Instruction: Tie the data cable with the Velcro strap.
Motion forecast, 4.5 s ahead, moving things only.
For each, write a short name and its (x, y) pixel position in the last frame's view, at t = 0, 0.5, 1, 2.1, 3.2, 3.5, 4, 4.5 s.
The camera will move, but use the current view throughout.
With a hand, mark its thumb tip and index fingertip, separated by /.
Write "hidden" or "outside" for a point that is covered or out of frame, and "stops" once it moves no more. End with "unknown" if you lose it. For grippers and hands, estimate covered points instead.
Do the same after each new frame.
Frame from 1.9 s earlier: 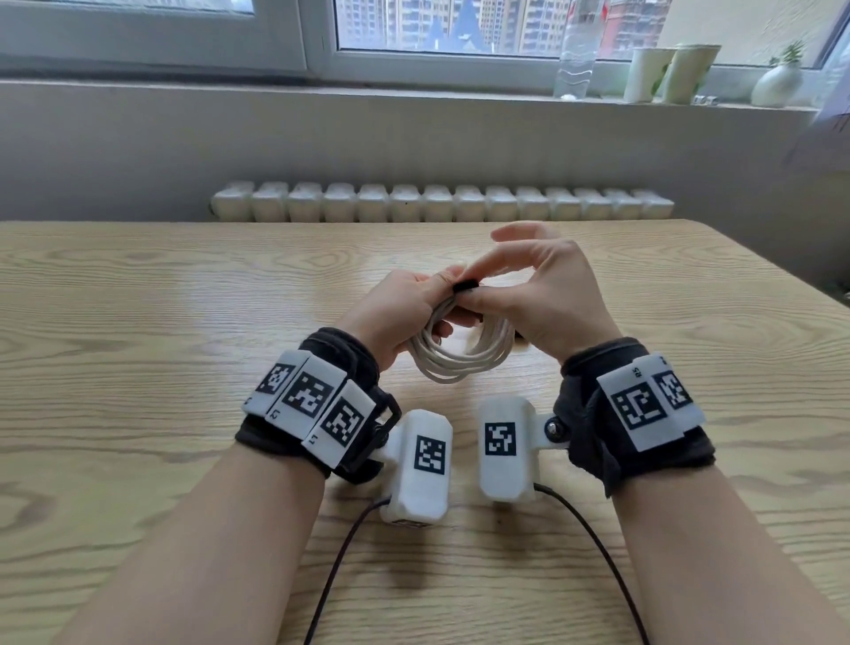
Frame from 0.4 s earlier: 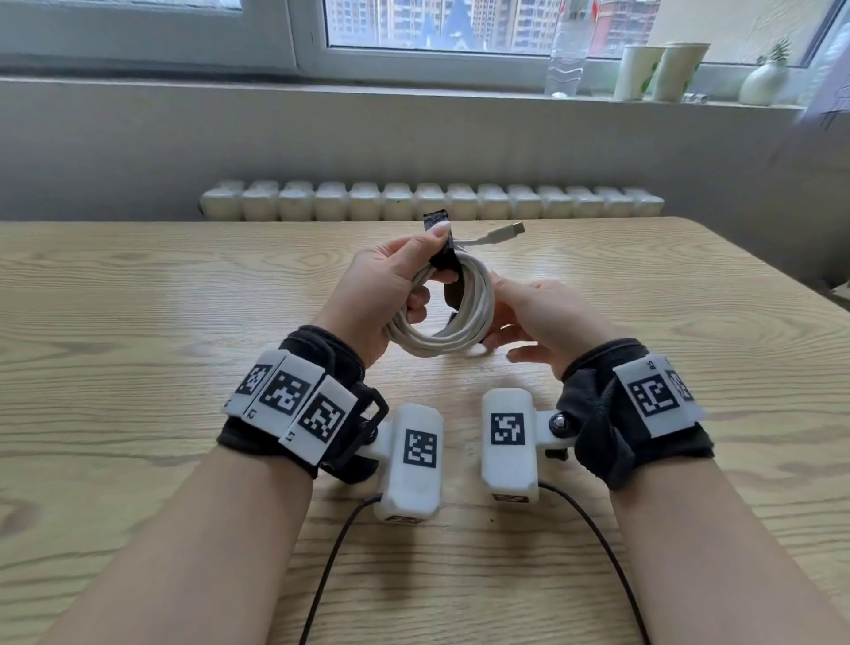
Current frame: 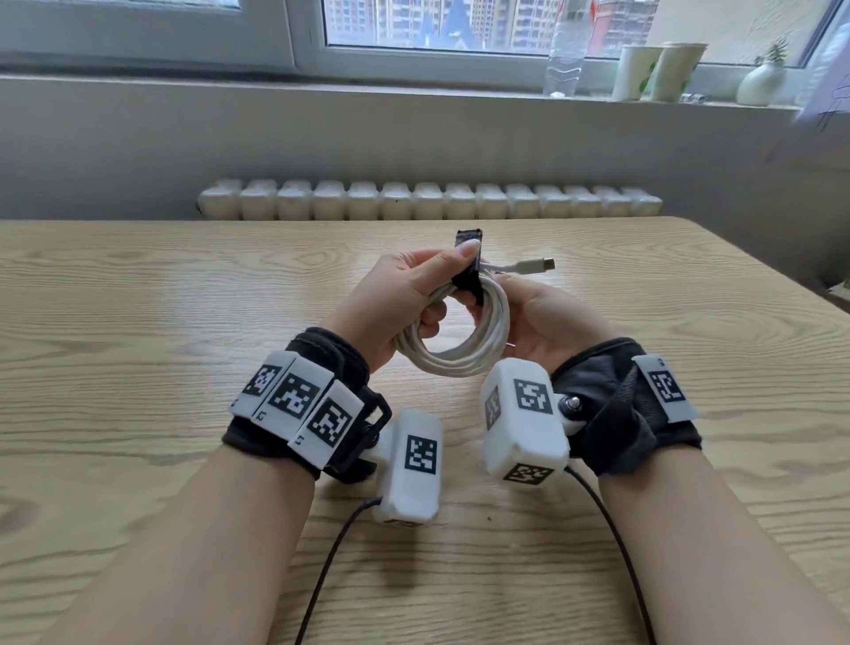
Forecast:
coiled white data cable: (454, 326) (444, 341) (438, 339) (418, 299) (447, 298) stops
black Velcro strap: (469, 273) (476, 284) (480, 282) (425, 263) (439, 262) (435, 258) (441, 257) (437, 252)
left hand: (473, 249)/(478, 280) (480, 266)/(485, 298) (468, 265)/(457, 287) (431, 268)/(423, 257) (464, 272)/(452, 247) (465, 266)/(452, 247) (457, 279)/(457, 259) (461, 273)/(464, 256)
right hand: (472, 273)/(464, 293) (481, 269)/(485, 286) (468, 291)/(475, 282) (496, 219)/(489, 274) (480, 298)/(464, 286) (472, 295)/(461, 285) (470, 288)/(459, 298) (478, 270)/(467, 284)

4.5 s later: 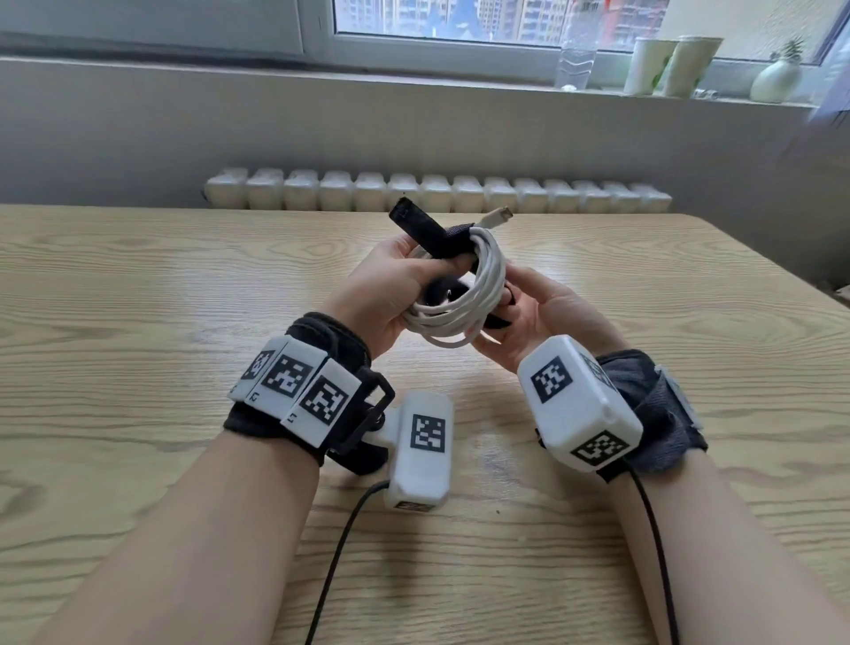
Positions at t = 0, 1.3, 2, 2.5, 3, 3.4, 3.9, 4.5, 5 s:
coiled white data cable: (456, 290) (461, 300) (464, 326) (449, 312) (444, 305) (446, 301) (420, 300) (430, 297) (441, 284)
black Velcro strap: (449, 243) (453, 251) (491, 277) (472, 266) (458, 256) (458, 251) (435, 252) (443, 249) (444, 247)
left hand: (473, 265)/(476, 248) (473, 281)/(475, 267) (490, 277)/(492, 278) (469, 264)/(470, 266) (453, 252)/(453, 253) (446, 255)/(450, 247) (434, 250)/(438, 250) (451, 263)/(445, 246) (451, 255)/(448, 237)
right hand: (490, 263)/(478, 276) (487, 261)/(469, 294) (525, 241)/(524, 248) (475, 258)/(487, 247) (451, 276)/(462, 260) (462, 264)/(473, 254) (429, 307)/(429, 293) (446, 299)/(443, 286) (529, 270)/(511, 262)

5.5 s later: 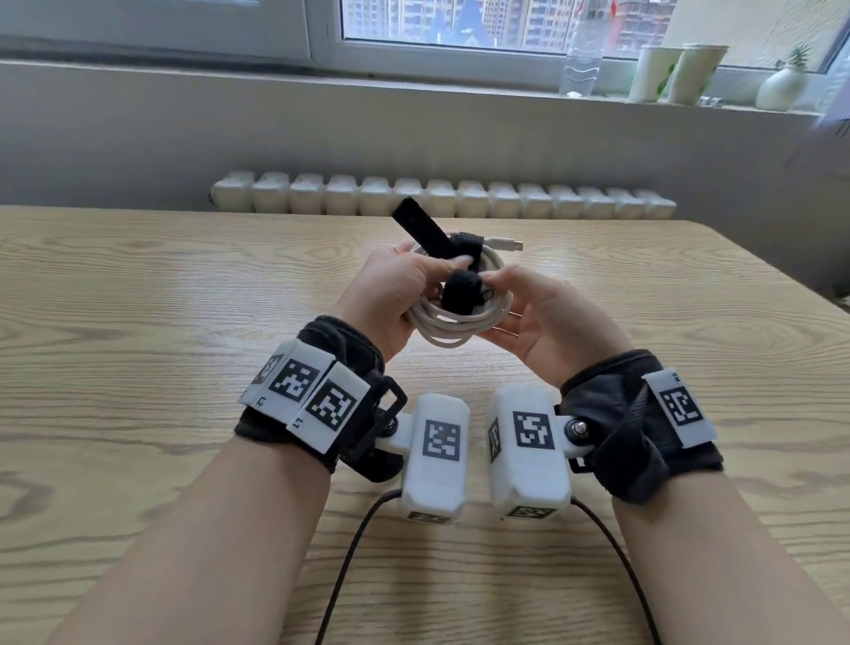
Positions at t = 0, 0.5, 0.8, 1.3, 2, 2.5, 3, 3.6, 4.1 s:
coiled white data cable: (461, 295) (471, 294) (466, 294) (461, 296) (460, 292) (455, 294) (456, 304) (471, 338) (474, 338)
black Velcro strap: (457, 258) (457, 255) (454, 253) (451, 253) (451, 251) (450, 250) (458, 261) (502, 300) (501, 294)
left hand: (468, 268)/(462, 255) (471, 268)/(464, 263) (470, 264)/(467, 262) (457, 281)/(454, 264) (467, 277)/(461, 277) (474, 272)/(471, 268) (472, 289)/(469, 280) (505, 293)/(497, 302) (501, 288)/(508, 289)
right hand: (476, 279)/(471, 278) (496, 282)/(485, 279) (486, 303)/(471, 288) (481, 305)/(469, 297) (481, 289)/(451, 296) (474, 283)/(443, 296) (494, 278)/(485, 271) (543, 258)/(564, 232) (512, 253)/(528, 238)

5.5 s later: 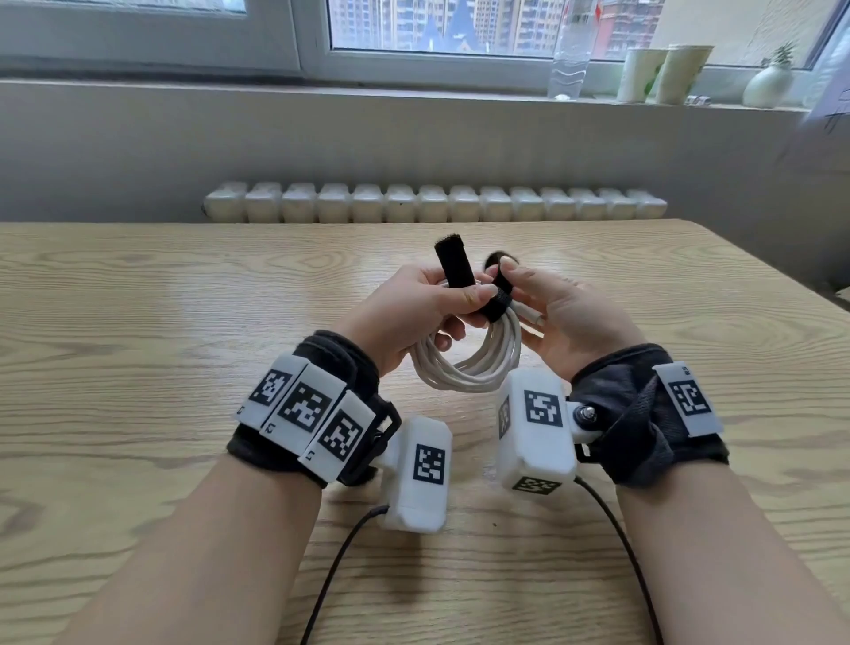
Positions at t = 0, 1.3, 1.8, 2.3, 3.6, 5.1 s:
coiled white data cable: (466, 344) (440, 312) (446, 304) (455, 305) (457, 296) (445, 310)
black Velcro strap: (493, 295) (440, 263) (444, 260) (443, 265) (446, 254) (438, 264)
left hand: (489, 294)/(494, 293) (448, 279)/(443, 255) (453, 282)/(446, 265) (463, 280)/(452, 250) (470, 281)/(474, 250) (452, 292)/(452, 259)
right hand: (497, 265)/(486, 275) (455, 294)/(453, 286) (479, 285)/(454, 293) (469, 311)/(459, 290) (470, 289)/(441, 302) (463, 314)/(439, 310)

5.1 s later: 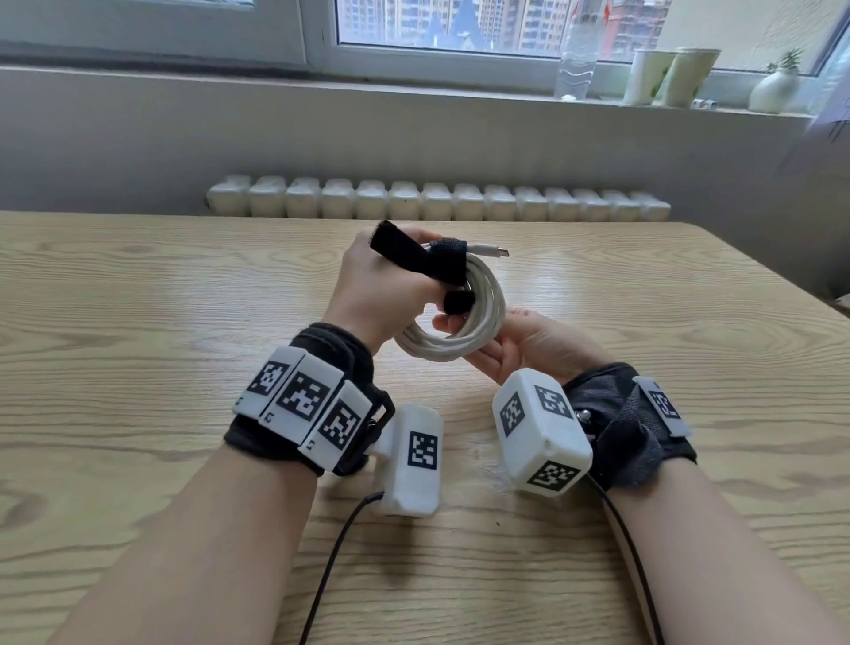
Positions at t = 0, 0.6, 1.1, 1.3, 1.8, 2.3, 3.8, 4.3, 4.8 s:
coiled white data cable: (452, 309) (456, 312) (465, 326) (482, 325) (466, 335) (456, 325) (458, 329) (463, 328) (453, 321)
black Velcro strap: (445, 262) (452, 263) (467, 276) (492, 277) (500, 299) (484, 289) (490, 289) (498, 284) (489, 275)
left hand: (458, 290)/(460, 257) (467, 306)/(463, 283) (465, 308)/(480, 289) (481, 289)/(496, 279) (501, 290)/(498, 284) (486, 277)/(479, 280) (492, 282)/(483, 275) (487, 271)/(496, 274) (479, 267)/(485, 259)
right hand: (470, 312)/(445, 308) (486, 318)/(455, 319) (497, 286)/(487, 293) (509, 282)/(501, 288) (517, 272)/(524, 279) (521, 261)/(530, 275) (500, 259)/(507, 278) (510, 252)/(511, 266) (507, 256)/(513, 271)

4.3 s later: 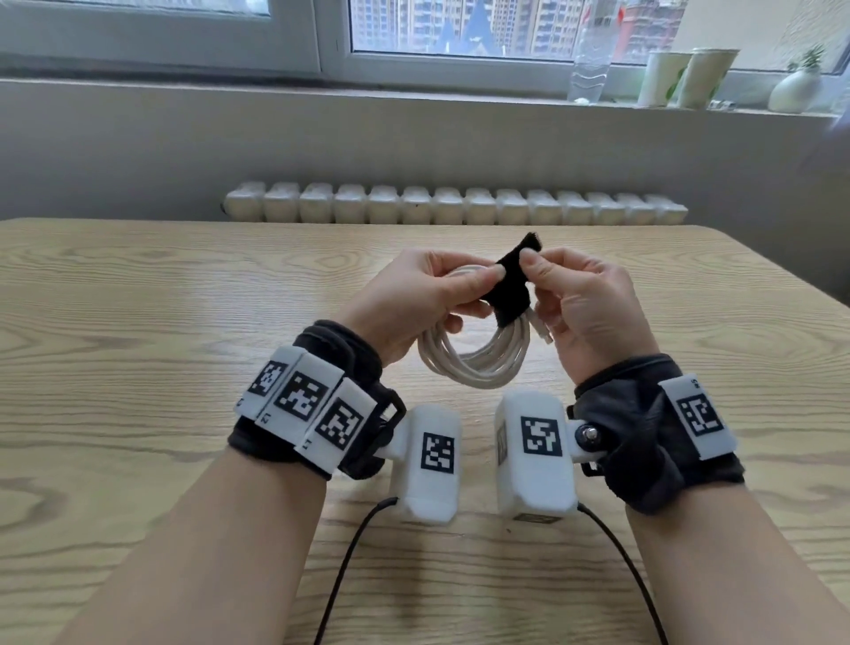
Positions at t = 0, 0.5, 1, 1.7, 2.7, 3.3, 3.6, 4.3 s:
coiled white data cable: (474, 332) (464, 326) (457, 314) (463, 332) (464, 341) (456, 316) (460, 313) (464, 312)
black Velcro strap: (509, 289) (500, 279) (486, 276) (501, 291) (496, 286) (458, 265) (460, 265) (454, 268)
left hand: (498, 275)/(507, 279) (490, 271)/(496, 264) (487, 258)/(487, 247) (533, 295)/(527, 284) (495, 255)/(490, 275) (437, 247)/(455, 259) (431, 231)/(451, 261) (447, 243)/(438, 255)
right hand: (522, 257)/(522, 270) (518, 261)/(524, 275) (507, 271)/(503, 286) (511, 271)/(517, 290) (504, 267)/(512, 265) (482, 302)/(477, 284) (487, 301)/(484, 276) (488, 289)/(486, 278)

